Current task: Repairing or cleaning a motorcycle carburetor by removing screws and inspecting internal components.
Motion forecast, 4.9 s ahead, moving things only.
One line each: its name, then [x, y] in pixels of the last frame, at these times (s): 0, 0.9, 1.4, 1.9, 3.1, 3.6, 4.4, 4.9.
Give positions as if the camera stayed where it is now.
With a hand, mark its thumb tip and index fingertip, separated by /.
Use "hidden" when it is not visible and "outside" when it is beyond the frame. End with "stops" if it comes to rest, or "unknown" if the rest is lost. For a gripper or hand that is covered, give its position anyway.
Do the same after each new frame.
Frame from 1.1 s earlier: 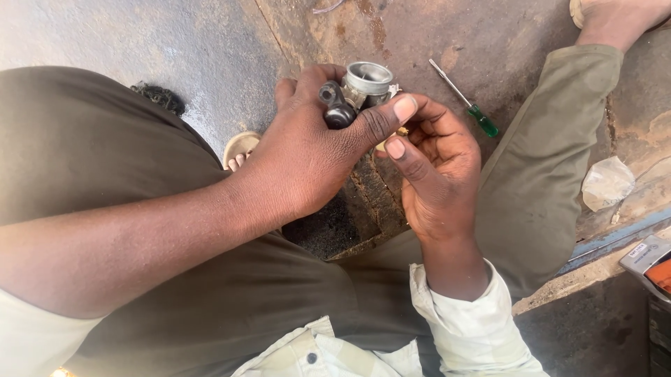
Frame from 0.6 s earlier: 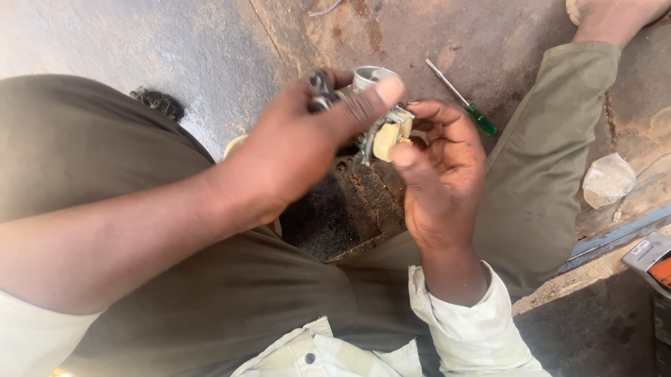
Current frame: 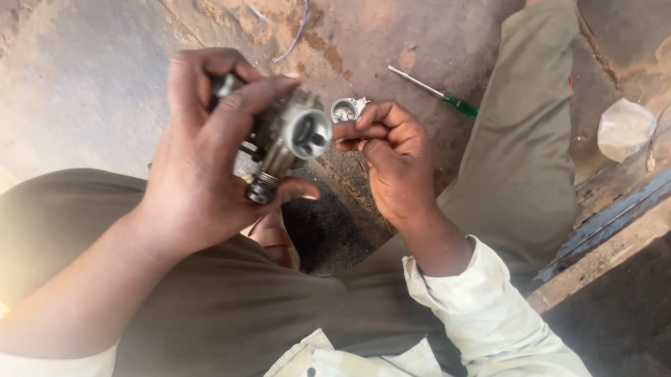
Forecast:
metal carburetor body with yellow float: [281, 134] [282, 141] [286, 140] [292, 140] [219, 112] [234, 126] [217, 107] [261, 145]
silver carburetor float bowl: [347, 111] [347, 111] [347, 111] [347, 111] [385, 72] [435, 151] outside [564, 332]
left hand: [316, 196]/[288, 78] [319, 205]/[287, 87] [321, 204]/[290, 92] [325, 202]/[297, 94] [218, 89]/[233, 79] [153, 79]/[237, 83] [124, 66]/[219, 48] [152, 68]/[250, 80]
right hand: [363, 140]/[363, 124] [355, 133]/[351, 116] [354, 137]/[354, 128] [353, 141]/[357, 138] [387, 50]/[376, 49] [491, 126]/[420, 117] outside outside/[483, 143]

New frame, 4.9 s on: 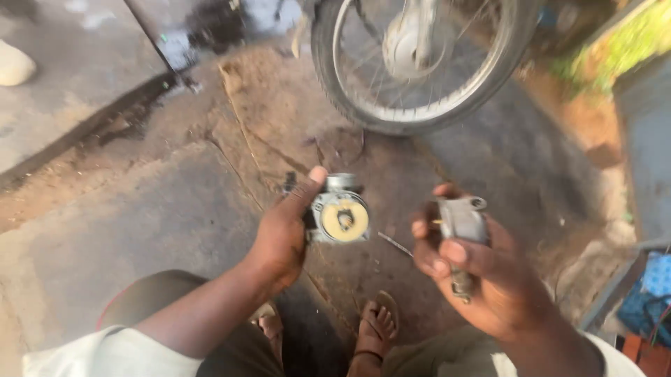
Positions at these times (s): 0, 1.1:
metal carburetor body with yellow float: [338, 214] [302, 231]
silver carburetor float bowl: [462, 232] [382, 223]
left hand: [312, 174]/[334, 188] [286, 202]/[302, 221]
right hand: [470, 244]/[437, 197] [409, 232]/[375, 197]

